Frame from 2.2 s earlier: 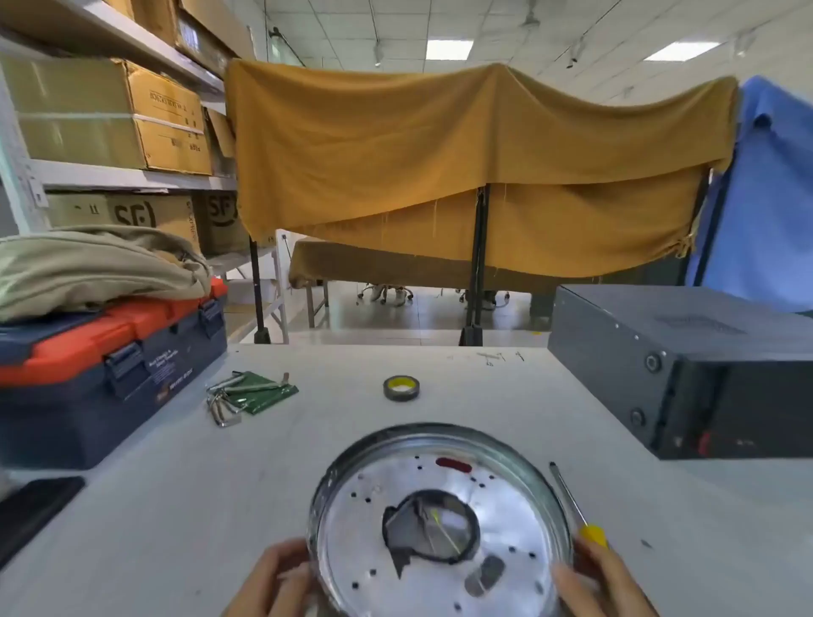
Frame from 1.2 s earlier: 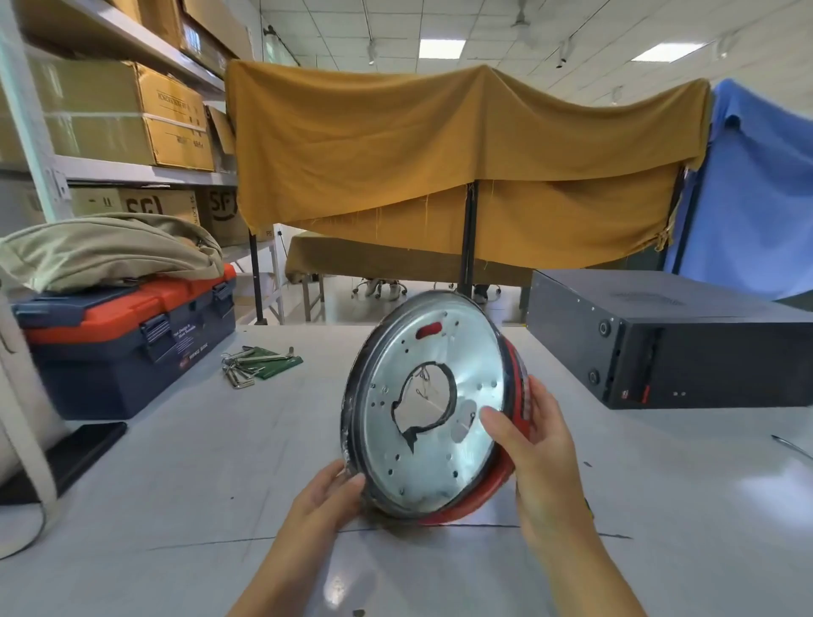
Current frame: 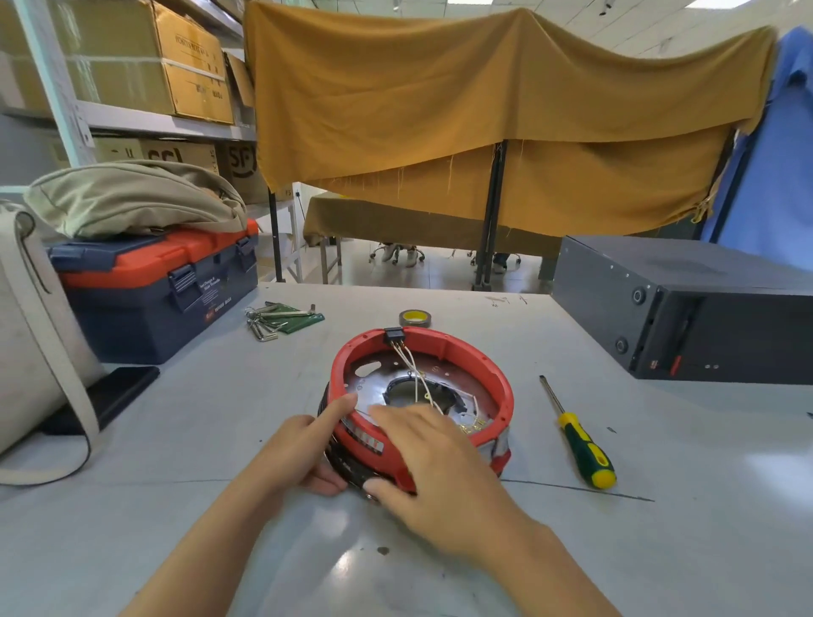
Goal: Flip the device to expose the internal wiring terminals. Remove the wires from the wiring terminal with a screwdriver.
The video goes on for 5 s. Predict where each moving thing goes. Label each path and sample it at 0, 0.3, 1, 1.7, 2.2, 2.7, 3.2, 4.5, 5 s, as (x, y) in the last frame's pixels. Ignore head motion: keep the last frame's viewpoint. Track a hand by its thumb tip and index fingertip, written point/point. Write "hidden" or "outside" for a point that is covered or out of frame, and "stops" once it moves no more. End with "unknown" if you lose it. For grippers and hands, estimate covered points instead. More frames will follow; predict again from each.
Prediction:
round red and black appliance base: (419, 407) (428, 427) (440, 443) (435, 445) (441, 452) stops
green and yellow screwdriver: (574, 430) (574, 430) (574, 430) (574, 430) (574, 430) (575, 428) (562, 360) (518, 323) (494, 298)
left hand: (360, 393)/(358, 440) (353, 394)/(355, 435) (384, 364)/(388, 349) (372, 370)/(390, 357) (376, 365)/(378, 358) (378, 375)/(391, 361) (379, 374)/(392, 361) (375, 372)/(390, 364) (396, 363)/(412, 356)
right hand: (361, 470)/(362, 390) (482, 395)/(488, 360) (523, 382)/(506, 376) (509, 380)/(505, 382) (528, 378)/(518, 382) (561, 412)/(572, 405) (566, 349)/(542, 340) (519, 306)/(500, 316) (491, 290)/(478, 299)

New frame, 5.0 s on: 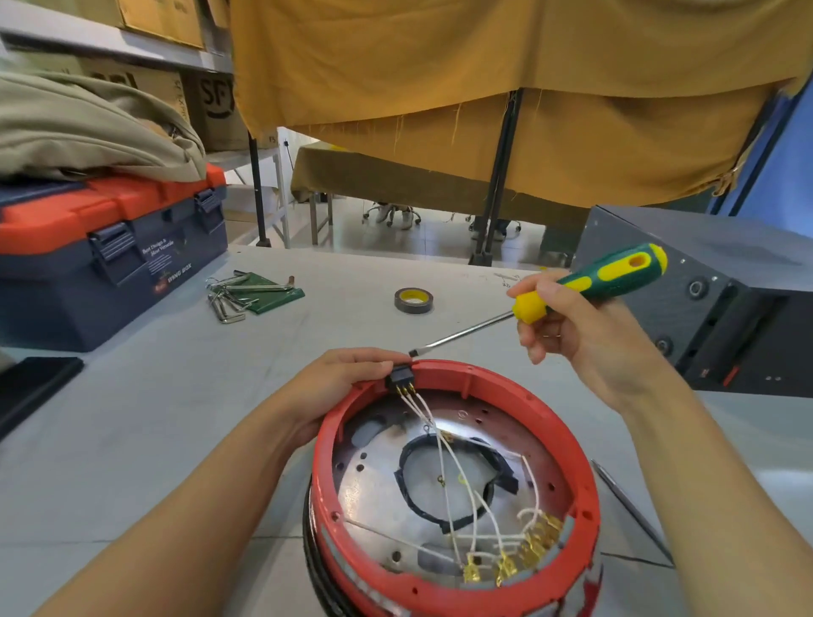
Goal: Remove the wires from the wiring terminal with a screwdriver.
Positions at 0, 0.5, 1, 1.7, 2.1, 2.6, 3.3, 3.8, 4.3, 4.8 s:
green and yellow screwdriver: (544, 302) (525, 285) (522, 290) (521, 288) (520, 287) (517, 291) (522, 289) (523, 289) (522, 304) (523, 294)
left hand: (390, 371)/(413, 363) (406, 364)/(426, 360) (414, 366)/(435, 362) (413, 366)/(435, 362) (414, 366)/(435, 363) (415, 366)/(438, 362) (414, 366)/(436, 363) (414, 366)/(436, 363) (416, 366)/(438, 362) (412, 358)/(422, 365)
right hand: (532, 284)/(512, 296) (496, 289)/(515, 290) (488, 300)/(507, 298) (490, 292)/(510, 295) (489, 287)/(508, 293) (480, 294)/(506, 300) (484, 289)/(510, 294) (492, 287)/(516, 294) (498, 290)/(523, 304) (505, 273)/(529, 293)

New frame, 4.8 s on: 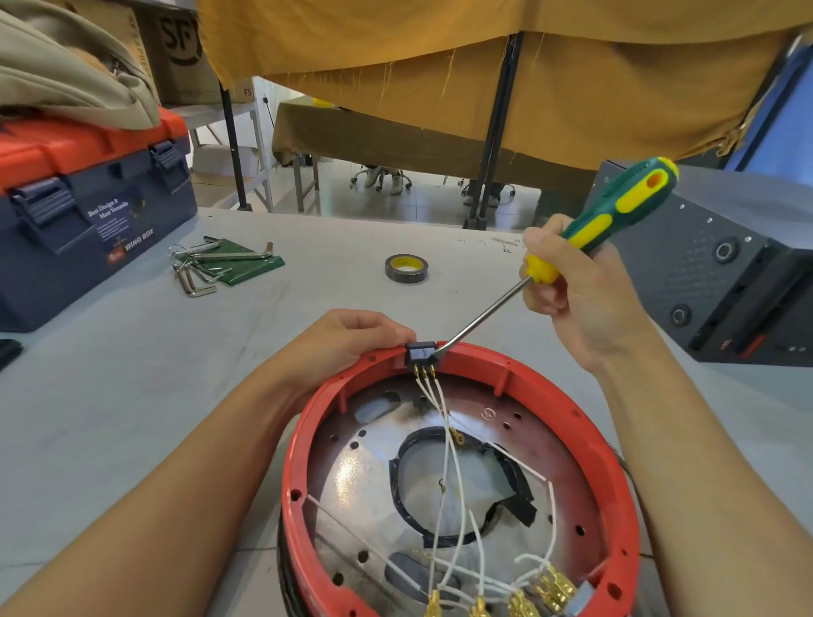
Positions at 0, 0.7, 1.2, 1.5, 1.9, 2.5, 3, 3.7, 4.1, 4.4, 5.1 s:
round red and black appliance base: (457, 490) (423, 520) (422, 525) stops
green and yellow screwdriver: (555, 257) (690, 355) (703, 372) (712, 387) (707, 391) (669, 333) (631, 296) (618, 315) (674, 288) (639, 309) (693, 368)
left hand: (407, 335)/(418, 343) (432, 373)/(456, 361) (426, 358)/(456, 356) (426, 358)/(454, 355) (425, 358)/(455, 354) (428, 357)/(457, 355) (425, 358)/(452, 355) (426, 358)/(457, 357) (513, 327)/(527, 318) (558, 339)/(585, 350) (461, 372)/(485, 353)
right hand: (519, 232)/(551, 256) (612, 319)/(642, 357) (615, 337)/(641, 375) (631, 345)/(641, 379) (620, 345)/(642, 383) (600, 306)/(643, 345) (566, 283)/(602, 316) (584, 279)/(606, 306) (706, 202)/(655, 265) (697, 228)/(643, 275) (605, 334)/(646, 376)

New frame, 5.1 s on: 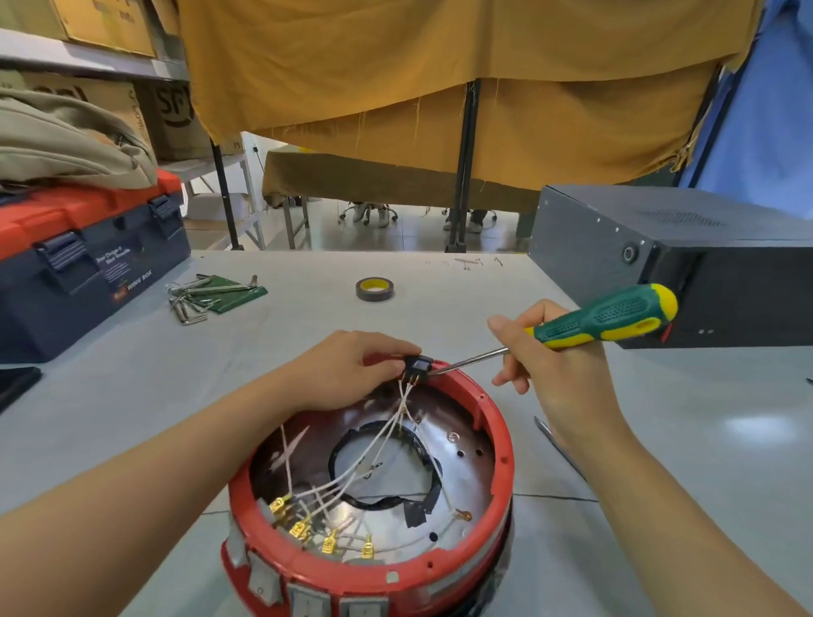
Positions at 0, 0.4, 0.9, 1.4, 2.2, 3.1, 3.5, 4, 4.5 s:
round red and black appliance base: (371, 490) (347, 491) (346, 496) (350, 505) stops
green and yellow screwdriver: (551, 335) (572, 345) (586, 371) (589, 368) (581, 370) (574, 375) (578, 365) (538, 373) (582, 356)
short white wire with brass terminals: hidden (387, 431) (387, 431) (387, 431) (387, 431) (387, 431) (387, 431) (390, 436) (396, 480)
left hand: (401, 361)/(422, 346) (411, 379)/(440, 361) (414, 381)/(439, 362) (415, 382)/(442, 363) (417, 383)/(444, 366) (418, 383)/(445, 366) (416, 378)/(445, 364) (411, 370)/(447, 365) (410, 375)/(443, 359)
right hand: (492, 316)/(521, 344) (508, 328)/(519, 352) (509, 359)/(529, 378) (512, 354)/(534, 377) (517, 353)/(526, 374) (514, 349)/(521, 382) (522, 341)/(539, 377) (487, 354)/(507, 383) (524, 332)/(550, 370)

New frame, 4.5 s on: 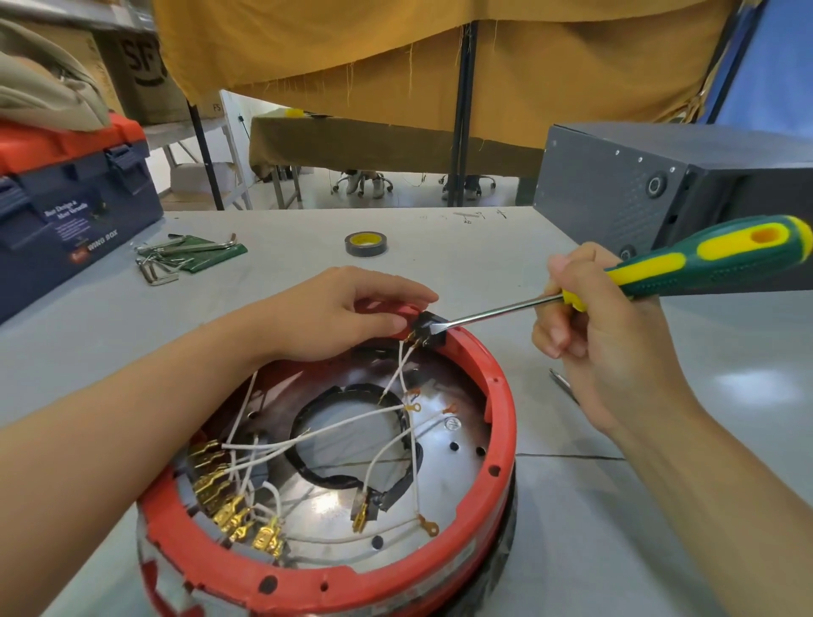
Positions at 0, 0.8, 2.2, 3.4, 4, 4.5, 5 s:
green and yellow screwdriver: (620, 281) (654, 279) (559, 308) (644, 262) (587, 206) (514, 186) (555, 196)
short white wire with brass terminals: (391, 443) (385, 445) (139, 410) (153, 371) stops
left hand: (405, 322)/(444, 301) (451, 412)/(422, 407) (185, 361)/(185, 338) (425, 373)/(442, 298) stops
right hand: (544, 259)/(580, 299) (556, 271)/(587, 306) (518, 282)/(512, 310) (562, 235)/(565, 292) (500, 208)/(519, 257) (440, 191)/(479, 242) (494, 214)/(514, 234)

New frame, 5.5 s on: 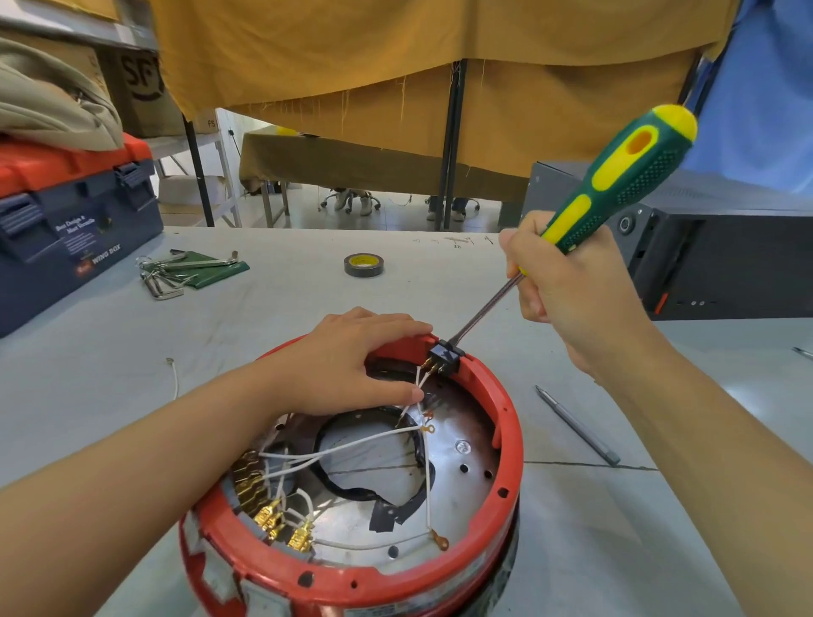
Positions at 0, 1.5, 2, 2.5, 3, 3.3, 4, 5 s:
green and yellow screwdriver: (565, 229) (519, 228) (535, 242) (544, 276) (561, 260) (567, 267) (536, 247) (530, 233)
right hand: (504, 236)/(522, 267) (466, 243)/(488, 268) (485, 245)/(504, 271) (469, 278)/(496, 312) (498, 258)/(521, 290) (507, 260)/(535, 292) (476, 254)/(502, 284) (468, 249)/(497, 279)

